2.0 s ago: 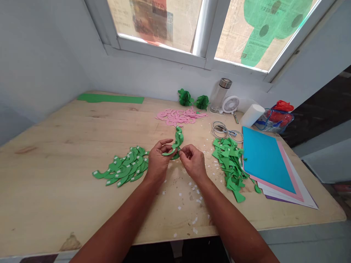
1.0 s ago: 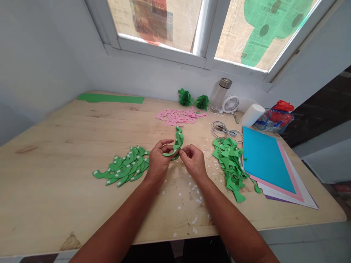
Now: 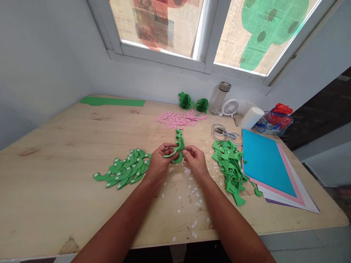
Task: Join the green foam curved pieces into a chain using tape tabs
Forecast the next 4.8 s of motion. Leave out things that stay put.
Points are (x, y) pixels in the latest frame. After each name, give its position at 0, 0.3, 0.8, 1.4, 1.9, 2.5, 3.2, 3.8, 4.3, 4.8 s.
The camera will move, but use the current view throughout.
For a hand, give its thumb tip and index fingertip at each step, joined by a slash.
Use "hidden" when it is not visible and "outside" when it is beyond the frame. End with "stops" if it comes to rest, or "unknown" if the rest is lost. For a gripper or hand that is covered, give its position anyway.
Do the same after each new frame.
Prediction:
left hand: (181, 153)/(177, 147) (183, 155)/(180, 148) (176, 158)/(180, 143) (178, 152)/(179, 149) (178, 157)/(179, 149) stops

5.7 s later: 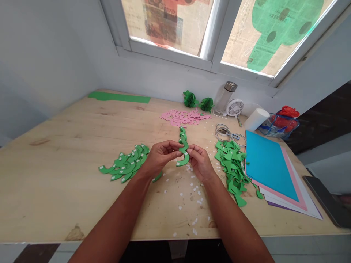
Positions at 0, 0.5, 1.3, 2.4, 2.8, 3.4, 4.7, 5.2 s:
green curved foam pieces joined with tape tabs: (184, 152) (183, 151) (182, 150) (178, 144) (180, 142) (184, 142) (187, 144) (188, 144)
left hand: (183, 155)/(183, 148) (183, 154)/(182, 147) (181, 148)/(182, 149) (175, 144)/(175, 146) (178, 145)/(178, 147) (185, 152)/(186, 148) stops
right hand: (188, 150)/(187, 152) (186, 151)/(185, 152) (184, 152)/(184, 154) (231, 136)/(215, 147) (181, 151)/(181, 153) (187, 147)/(185, 150) (190, 148)/(188, 149) (187, 149)/(187, 149)

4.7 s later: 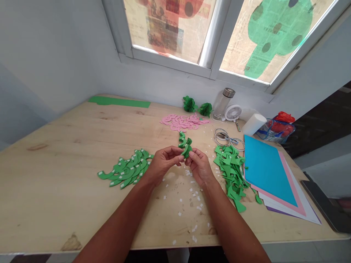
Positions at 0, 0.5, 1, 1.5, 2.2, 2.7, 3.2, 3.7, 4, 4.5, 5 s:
right hand: (190, 153)/(189, 154) (187, 154)/(187, 154) (189, 154)/(188, 154) (189, 153)/(189, 154) (189, 154)/(188, 154) (189, 154)/(188, 155) (188, 155)/(187, 155) (187, 157)/(184, 155) (186, 157)/(184, 156) (187, 157)/(185, 156) (184, 158)/(184, 156)

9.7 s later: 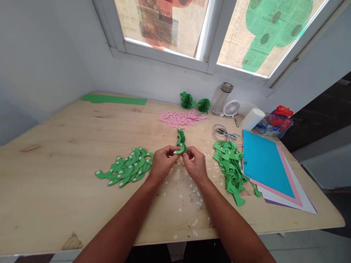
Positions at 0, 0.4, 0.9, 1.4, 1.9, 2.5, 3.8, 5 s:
right hand: (185, 155)/(182, 155) (185, 155)/(182, 155) (184, 154)/(181, 155) (184, 153)/(181, 156) (183, 153)/(181, 156) (183, 153)/(182, 154) (188, 149)/(188, 151) (185, 151)/(184, 152)

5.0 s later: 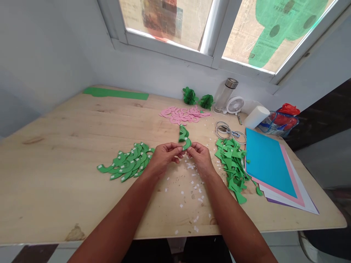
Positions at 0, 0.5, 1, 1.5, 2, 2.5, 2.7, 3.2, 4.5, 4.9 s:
green curved foam pieces joined with tape tabs: (186, 140) (186, 139) (187, 140) (185, 142) (182, 144) (177, 149) (177, 150) (176, 151) (176, 152) (176, 153)
left hand: (186, 149)/(184, 150) (184, 149)/(184, 148) (186, 149)/(184, 149) (183, 146)/(183, 147) (182, 147)/(180, 147) (181, 146)/(177, 148) (179, 144)/(176, 146) (179, 145)/(176, 145) (178, 146)/(175, 140) (174, 149)/(176, 135)
right hand: (187, 147)/(187, 149) (189, 149)/(186, 145) (189, 146)/(186, 148) (186, 148)/(183, 149) (183, 149)/(180, 151) (178, 154)/(175, 157) (178, 154)/(175, 157) (177, 155)/(175, 159) stops

